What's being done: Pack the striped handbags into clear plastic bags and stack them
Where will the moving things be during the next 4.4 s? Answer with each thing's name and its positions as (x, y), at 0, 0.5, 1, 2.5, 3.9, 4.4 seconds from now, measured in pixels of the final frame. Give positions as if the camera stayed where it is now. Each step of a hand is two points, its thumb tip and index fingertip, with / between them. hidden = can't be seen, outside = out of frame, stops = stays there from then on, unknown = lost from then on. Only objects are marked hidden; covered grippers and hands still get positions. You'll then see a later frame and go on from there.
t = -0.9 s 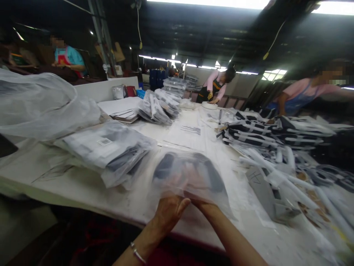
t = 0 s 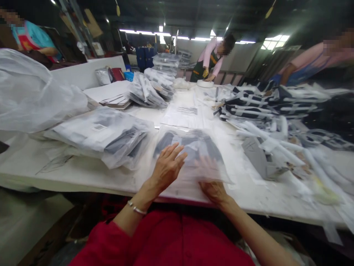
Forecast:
left hand: (182, 162)/(187, 155) (196, 163)/(202, 153) (195, 163)/(202, 153) (148, 175)/(151, 177) (148, 180)/(147, 174) (147, 172)/(142, 165)
right hand: (199, 173)/(195, 163) (228, 191)/(235, 182) (247, 195)/(251, 204) (164, 176)/(158, 168) (226, 166)/(227, 162) (230, 180)/(229, 176)

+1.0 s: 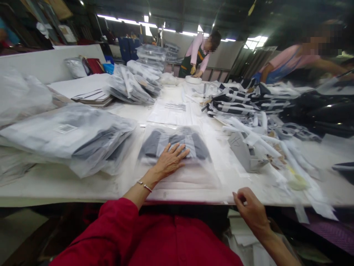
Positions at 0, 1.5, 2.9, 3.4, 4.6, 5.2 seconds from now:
clear plastic bag: (175, 158) (174, 160) (175, 162) (176, 160) (176, 146) (177, 147)
left hand: (184, 162)/(190, 151) (132, 180)/(136, 181) (132, 185)/(131, 178) (130, 176)/(126, 168) (133, 157)/(134, 158) (142, 148)/(144, 151)
right hand: (234, 191)/(237, 199) (151, 179)/(144, 170) (214, 163)/(215, 159) (218, 177)/(217, 172) (216, 163)/(216, 162) (208, 150)/(210, 155)

